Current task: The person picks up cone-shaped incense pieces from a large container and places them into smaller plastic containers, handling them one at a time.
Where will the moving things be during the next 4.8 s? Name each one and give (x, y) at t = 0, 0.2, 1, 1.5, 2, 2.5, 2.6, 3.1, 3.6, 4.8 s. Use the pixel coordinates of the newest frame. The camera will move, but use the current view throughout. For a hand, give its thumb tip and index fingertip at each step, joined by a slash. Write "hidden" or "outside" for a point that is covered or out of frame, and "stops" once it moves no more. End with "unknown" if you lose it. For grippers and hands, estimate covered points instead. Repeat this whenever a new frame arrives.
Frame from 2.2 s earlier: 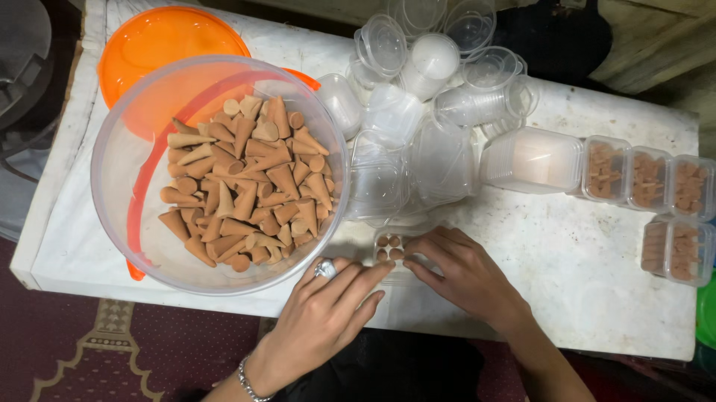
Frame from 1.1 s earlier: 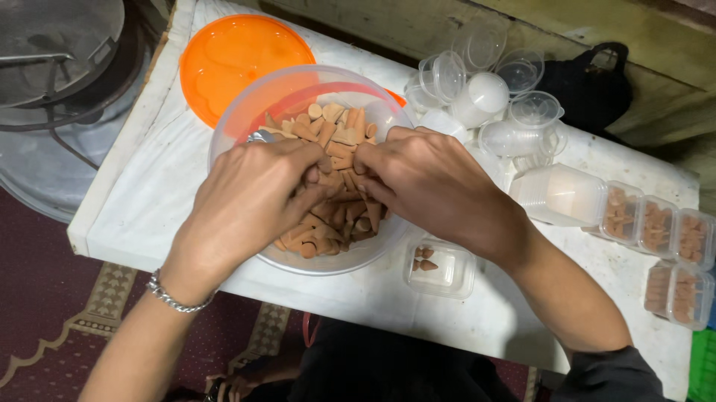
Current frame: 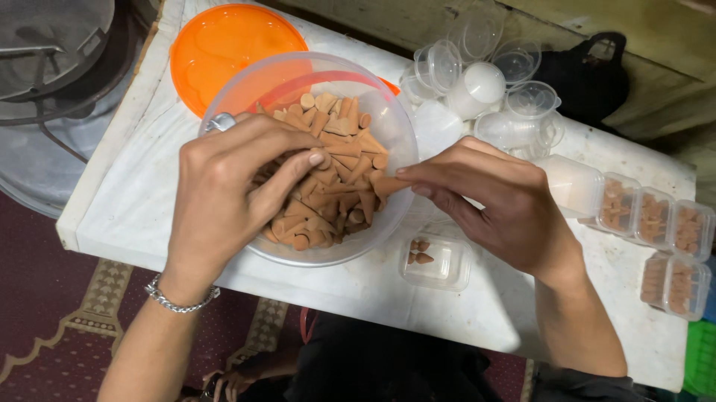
brown incense cone: (388, 185) (420, 208) (456, 267) (437, 269) hidden hidden hidden hidden hidden (415, 276)
brown incense cone: hidden (334, 160) (439, 267) hidden hidden hidden hidden hidden hidden (409, 272)
left hand: (324, 155)/(315, 150) (328, 165)/(318, 159) (425, 275)/(445, 268) (387, 277)/(419, 277) (382, 279)/(417, 267) (394, 278)/(420, 275) (400, 271)/(429, 263) (391, 280)/(428, 268) (390, 278)/(419, 273) (403, 273)/(409, 256)
right hand: (421, 186)/(404, 172) (451, 211)/(439, 202) (476, 274)/(464, 263) (448, 270)/(446, 273) (439, 273)/(435, 269) (440, 279)/(436, 276) (441, 279)/(440, 281) (434, 282)/(428, 277) (430, 280)/(426, 279) (421, 284)/(417, 279)

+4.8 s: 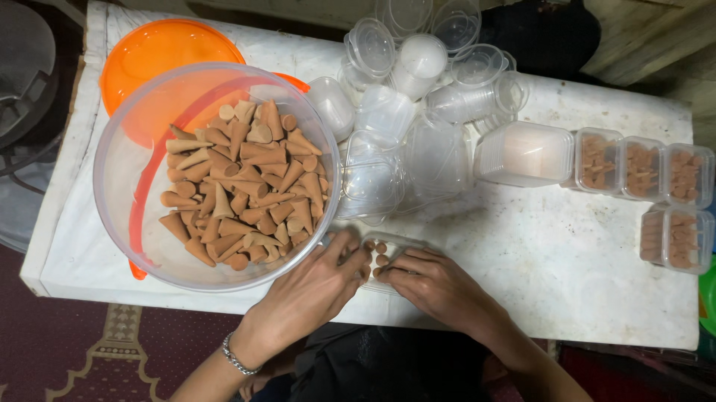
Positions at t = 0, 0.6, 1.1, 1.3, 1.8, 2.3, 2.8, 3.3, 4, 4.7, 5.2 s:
brown incense cone: (379, 272) (387, 272) (398, 270) stops
brown incense cone: (366, 271) (383, 276) stops
left hand: (360, 273)/(364, 255) (383, 294)/(381, 235) (399, 295)/(387, 240) (399, 295)/(390, 243) (397, 294)/(389, 241) (397, 296)/(389, 242) (323, 362)/(323, 337) (192, 214)/(207, 186) (208, 221)/(193, 221) (198, 220)/(187, 231) (204, 219)/(224, 191)
right hand: (383, 282)/(377, 277) (396, 278)/(387, 273) (404, 281)/(398, 275) (406, 280)/(401, 275) (407, 266)/(407, 257) (396, 268)/(397, 263) (399, 252)/(402, 246) (298, 212)/(286, 210) (308, 172)/(302, 189) (285, 195)/(289, 180) (297, 211)/(279, 191)

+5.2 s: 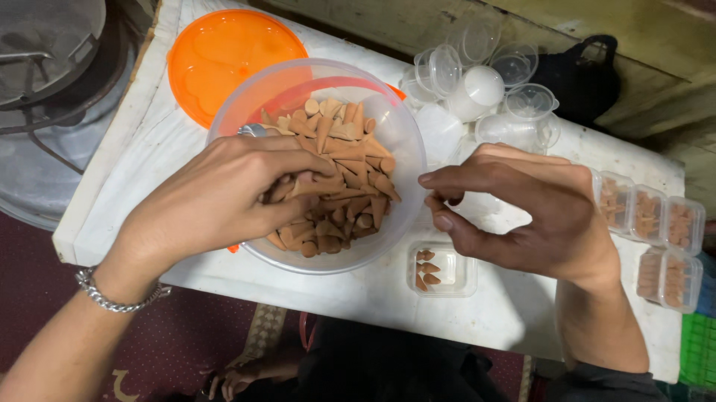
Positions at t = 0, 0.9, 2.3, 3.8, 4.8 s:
brown incense cone: (435, 204) (469, 257) hidden (468, 264) (439, 252)
brown incense cone: (317, 188) (436, 291) hidden (446, 268) (446, 268)
left hand: (309, 200)/(324, 178) (446, 296)/(450, 285) (454, 262)/(468, 247) (443, 301)/(441, 242) (442, 297)/(434, 236)
right hand: (432, 202)/(428, 182) (485, 270)/(479, 255) (460, 272)/(458, 270) (479, 270)/(480, 262) (465, 263)/(448, 250)

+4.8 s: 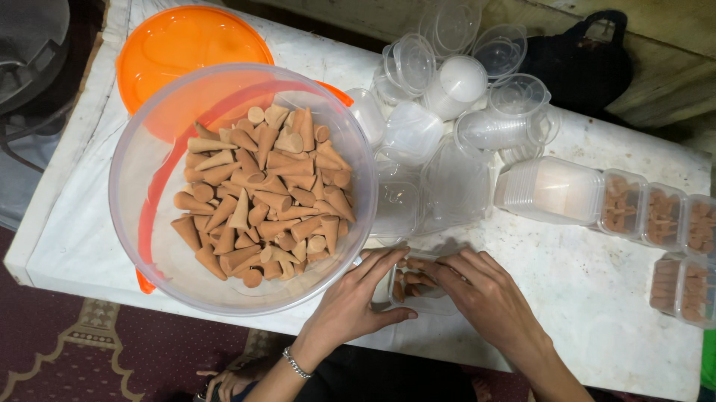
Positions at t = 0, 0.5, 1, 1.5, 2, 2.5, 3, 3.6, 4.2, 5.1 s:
left hand: (416, 316)/(407, 248) (416, 317)/(407, 248) (417, 317)/(408, 248) (417, 318)/(409, 248) (417, 320)/(403, 251) (294, 398)/(292, 366) (237, 163)/(238, 152) (235, 189)/(223, 201) (229, 208)/(254, 203) (245, 187)/(255, 185)
right hand: (442, 277)/(422, 264) (444, 272)/(438, 266) (438, 276)/(431, 263) (439, 278)/(425, 264) (457, 274)/(451, 262) (434, 272)/(431, 259) (353, 258)/(349, 243) (285, 171)/(289, 169) (274, 162)/(244, 153) (271, 122)/(253, 106)

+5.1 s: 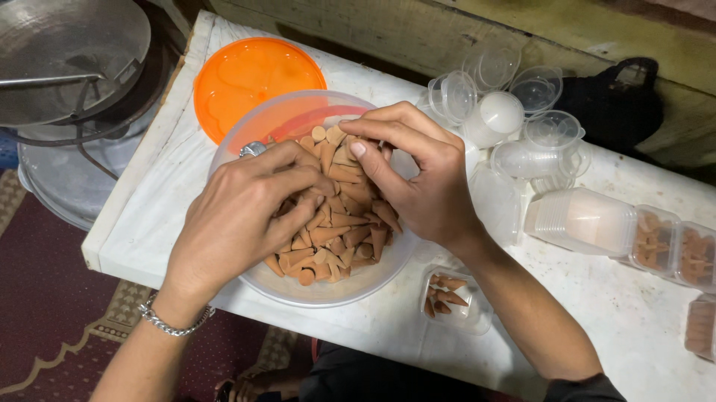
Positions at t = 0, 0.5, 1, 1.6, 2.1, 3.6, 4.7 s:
brown incense cone: hidden (444, 201) (512, 308) (473, 314) (462, 308) hidden hidden
brown incense cone: hidden hidden (412, 271) (510, 299) (490, 287) hidden hidden
left hand: (320, 194)/(326, 194) (328, 192)/(321, 186) (385, 315)/(391, 298) (496, 306)/(495, 304) (479, 291)/(490, 287) (476, 355)/(488, 300) (463, 337)/(476, 290)
right hand: (356, 141)/(343, 128) (469, 202)/(472, 185) (530, 321)/(535, 310) (482, 319)/(482, 321) (474, 321)/(470, 322) (491, 305)/(490, 293) (482, 293)/(479, 289)

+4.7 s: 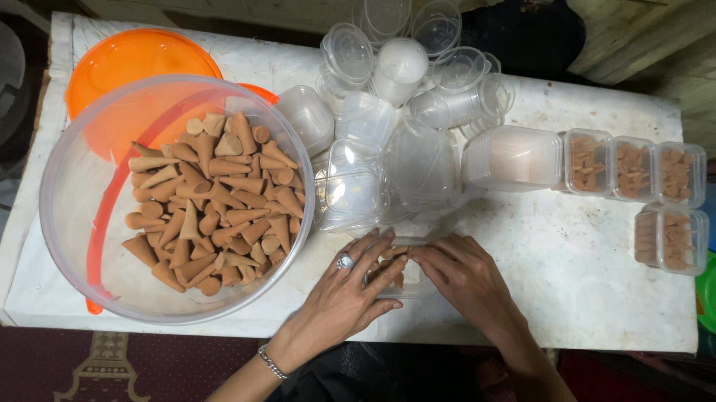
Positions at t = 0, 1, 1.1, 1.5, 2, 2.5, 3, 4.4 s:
left hand: (403, 306)/(406, 256) (407, 308)/(412, 252) (405, 308)/(410, 250) (399, 303)/(395, 242) stops
right hand: (419, 256)/(415, 253) (426, 263)/(423, 255) (429, 262)/(423, 254) (418, 274)/(423, 262) (424, 275)/(414, 265) (419, 278)/(412, 271) (423, 275)/(400, 275) (417, 278)/(398, 270)

